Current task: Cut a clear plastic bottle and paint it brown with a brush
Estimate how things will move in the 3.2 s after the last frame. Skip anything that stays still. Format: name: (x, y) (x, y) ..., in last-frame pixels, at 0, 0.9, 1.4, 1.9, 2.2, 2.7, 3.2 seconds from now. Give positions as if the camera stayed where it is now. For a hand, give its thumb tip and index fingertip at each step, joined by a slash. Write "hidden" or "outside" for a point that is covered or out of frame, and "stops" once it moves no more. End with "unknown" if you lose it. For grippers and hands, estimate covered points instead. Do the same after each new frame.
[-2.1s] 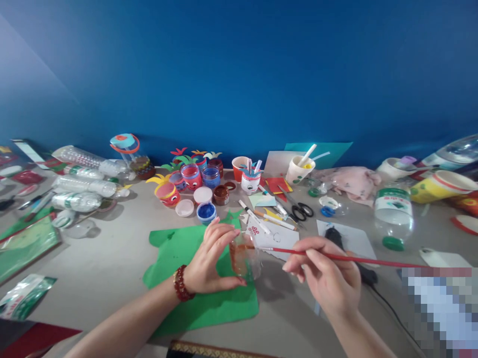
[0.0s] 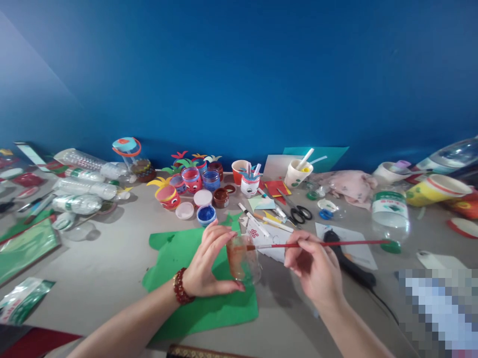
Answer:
red-handled paintbrush: (317, 244) (322, 288) (314, 293) (319, 283) (338, 267) (337, 265) (335, 262)
left hand: (244, 294)/(234, 235) (247, 281)/(237, 233) (248, 281)/(238, 232) (246, 282)/(235, 232) stops
right hand: (300, 238)/(293, 242) (288, 270)/(273, 270) (283, 273)/(266, 273) (290, 262)/(273, 270) (307, 250)/(295, 258) (303, 249)/(292, 257) (302, 248)/(291, 256)

